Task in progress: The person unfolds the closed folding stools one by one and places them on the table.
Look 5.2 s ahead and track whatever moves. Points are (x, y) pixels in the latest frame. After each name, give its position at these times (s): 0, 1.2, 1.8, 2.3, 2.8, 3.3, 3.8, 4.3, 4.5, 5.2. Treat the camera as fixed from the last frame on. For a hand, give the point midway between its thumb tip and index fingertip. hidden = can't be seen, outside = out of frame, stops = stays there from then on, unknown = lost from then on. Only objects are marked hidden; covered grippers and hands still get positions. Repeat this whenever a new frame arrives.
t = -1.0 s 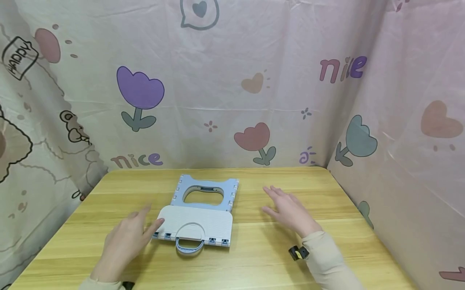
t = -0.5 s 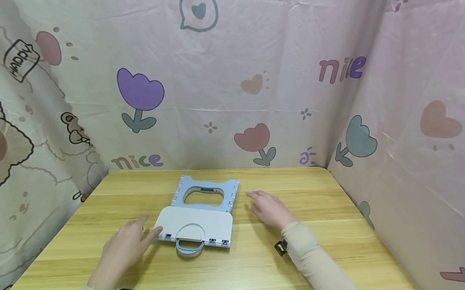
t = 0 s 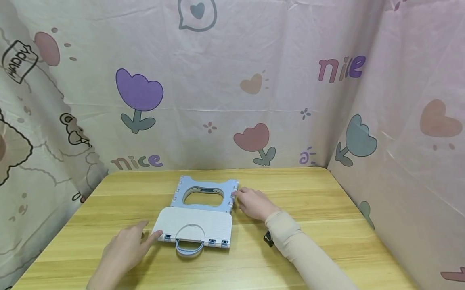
blue and white folding stool: (198, 214) (199, 214) (199, 214) (202, 217) (210, 221) (217, 229) (221, 232) (222, 232) (222, 231) (223, 227)
left hand: (147, 229) (152, 234) (152, 236) (154, 239) (159, 237) (168, 234) (173, 229) (178, 229) (180, 230) (177, 236)
right hand: (230, 202) (225, 202) (224, 203) (231, 212) (238, 223) (247, 238) (251, 251) (250, 251) (248, 252) (241, 252)

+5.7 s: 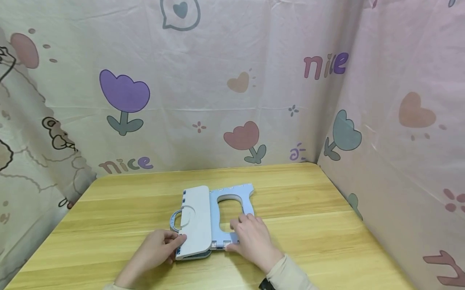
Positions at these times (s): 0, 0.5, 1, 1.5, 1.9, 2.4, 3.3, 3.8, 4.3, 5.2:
blue and white folding stool: (214, 219) (214, 216) (213, 207) (213, 202) (222, 196) (228, 198) (227, 197) (227, 197) (226, 196) (224, 193)
left hand: (179, 244) (178, 239) (168, 219) (170, 206) (196, 203) (214, 211) (220, 224) (221, 225) (220, 227) (208, 221)
right hand: (225, 244) (223, 246) (221, 237) (218, 233) (222, 228) (221, 235) (221, 232) (221, 237) (222, 235) (231, 226)

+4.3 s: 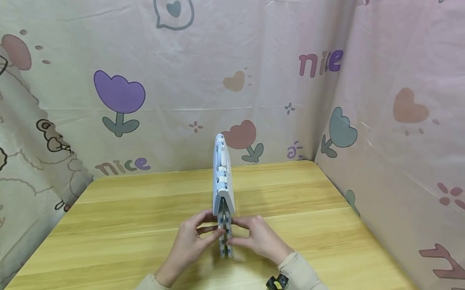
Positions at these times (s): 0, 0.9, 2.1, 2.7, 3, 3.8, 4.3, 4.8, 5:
left hand: (218, 226) (206, 220) (195, 219) (195, 219) (195, 219) (179, 178) (197, 163) (202, 167) (202, 167)
right hand: (220, 234) (229, 224) (236, 221) (236, 220) (235, 221) (247, 179) (227, 161) (222, 162) (222, 162)

